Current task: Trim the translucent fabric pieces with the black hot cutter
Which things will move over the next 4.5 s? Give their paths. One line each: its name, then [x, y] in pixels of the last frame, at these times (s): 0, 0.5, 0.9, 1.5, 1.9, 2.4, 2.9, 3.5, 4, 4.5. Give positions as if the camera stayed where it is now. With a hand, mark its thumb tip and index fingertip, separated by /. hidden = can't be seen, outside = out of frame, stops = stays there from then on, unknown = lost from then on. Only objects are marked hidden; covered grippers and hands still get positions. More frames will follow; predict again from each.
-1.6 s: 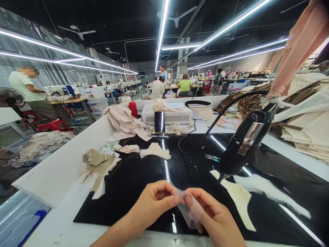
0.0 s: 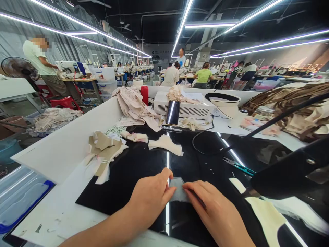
translucent fabric piece: [178, 190] [177, 191] [176, 191] [177, 190] [178, 187] [178, 186] [180, 188] [184, 194] [191, 205] [192, 206]
black hot cutter: [296, 173] [296, 173] [296, 173] [296, 173] [296, 173] [296, 173] [296, 173] [296, 173] [278, 161] [262, 149]
left hand: [170, 188]/[171, 182] [170, 189]/[169, 186] [170, 189]/[169, 185] [169, 182]/[170, 189] [171, 194]/[178, 197] [172, 194]/[179, 191] [173, 194]/[180, 190] [175, 198]/[183, 193] [182, 205]/[187, 203] [182, 205]/[185, 203]
right hand: [188, 190]/[183, 189] [186, 191]/[183, 192] [185, 191]/[182, 192] [186, 188]/[182, 192] [186, 189]/[180, 192] [187, 188]/[183, 194] [188, 189]/[183, 193] [202, 196]/[194, 192] unknown

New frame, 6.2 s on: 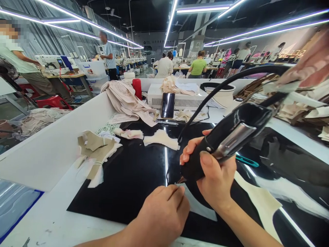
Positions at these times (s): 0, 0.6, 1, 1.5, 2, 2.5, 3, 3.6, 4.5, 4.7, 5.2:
translucent fabric piece: [192, 201] [192, 202] [193, 202] [205, 209] [206, 208] [208, 210] [207, 208] [201, 208] [172, 208] stops
black hot cutter: [227, 140] [324, 166] outside [327, 174] outside [327, 173] outside [311, 168] [226, 156] [224, 157] [233, 161]
left hand: [184, 201]/[184, 200] [195, 216]/[188, 202] [195, 218]/[188, 201] [212, 236]/[205, 211] [205, 238]/[205, 213] [209, 239]/[210, 216] [206, 235]/[207, 215] [192, 214]/[199, 199] [156, 200]/[161, 197] [153, 196]/[160, 194] [153, 195]/[160, 195]
right hand: [198, 150]/[204, 137] [275, 183]/[268, 156] [282, 193]/[276, 162] [277, 190]/[277, 164] [283, 189]/[282, 164] [278, 189]/[282, 165] [282, 189]/[282, 166] [272, 201]/[274, 164] [185, 179]/[196, 156] [181, 178]/[193, 156] [186, 184]/[196, 160]

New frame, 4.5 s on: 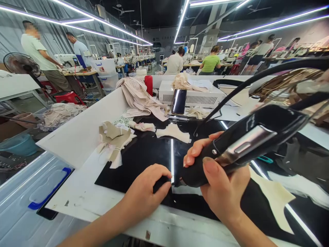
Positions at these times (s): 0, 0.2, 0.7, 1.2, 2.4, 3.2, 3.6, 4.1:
translucent fabric piece: [185, 190] [185, 190] [185, 190] [190, 189] [199, 188] [197, 190] [197, 190] [192, 194]
black hot cutter: [241, 144] [236, 145] [245, 149] [268, 146] [271, 138] [275, 146] [272, 146] [274, 155]
left hand: [168, 184]/[173, 181] [165, 180]/[172, 179] [165, 180]/[172, 180] [165, 188]/[177, 196] [192, 212]/[198, 177] [194, 216]/[199, 176] stops
right hand: [203, 156]/[212, 140] [199, 156]/[210, 141] [204, 160]/[212, 144] [225, 157]/[230, 142] [229, 145]/[239, 133] [232, 158]/[238, 141] [228, 154]/[236, 141] [229, 167]/[230, 148]

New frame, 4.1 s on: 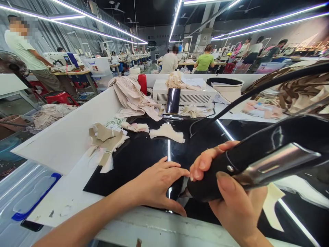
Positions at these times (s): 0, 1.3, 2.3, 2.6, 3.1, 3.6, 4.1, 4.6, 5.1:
translucent fabric piece: [185, 196] [181, 179] [184, 185] [184, 186] [184, 185] [189, 179] [192, 182] [192, 180] [192, 179]
black hot cutter: [262, 158] [294, 146] [274, 145] [270, 150] [300, 165] [306, 160] [305, 147] [278, 150] [282, 146]
left hand: [188, 219]/[193, 179] [161, 166]/[166, 170] [193, 216]/[191, 178] [193, 215]/[191, 177] [192, 215]/[192, 178] [184, 190]/[189, 180] [183, 189]/[189, 194] [183, 191]/[189, 197] [183, 191]/[190, 190]
right hand: [218, 171]/[220, 150] [251, 155]/[254, 139] [225, 152]/[236, 139] [224, 156]/[235, 142] [242, 174]/[246, 154] [250, 167]/[256, 150] [247, 151]/[260, 139] [229, 157]/[241, 143] [234, 151]/[247, 139]

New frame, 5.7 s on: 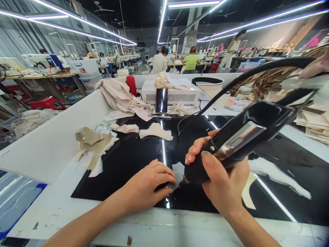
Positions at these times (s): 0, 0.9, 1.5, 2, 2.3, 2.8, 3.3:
translucent fabric piece: [178, 173] [178, 175] [176, 177] [183, 176] stops
black hot cutter: [234, 140] [244, 148] [241, 149] [278, 138] [273, 138] [282, 136] [271, 137]
left hand: [171, 191]/[178, 187] [173, 200]/[179, 188] [174, 203]/[175, 192] [181, 206]/[186, 182] stops
right hand: [200, 150]/[211, 137] [205, 156]/[214, 141] [203, 159]/[211, 141] [222, 144]/[234, 133] [218, 144]/[231, 133] [227, 140]/[240, 133] [225, 140]/[240, 132]

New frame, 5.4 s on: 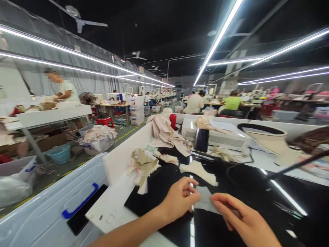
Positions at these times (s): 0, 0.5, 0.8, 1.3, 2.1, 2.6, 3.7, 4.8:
translucent fabric piece: [204, 199] [197, 167] [196, 168] [196, 168] [199, 167] stops
left hand: [206, 198]/[200, 186] [195, 162]/[194, 158] [197, 164]/[195, 158] [194, 165]/[193, 159] outside outside outside [249, 246]/[234, 246]
right hand: [213, 204]/[211, 205] [202, 167]/[201, 169] [198, 169]/[200, 165] [198, 169]/[199, 165] outside outside unknown

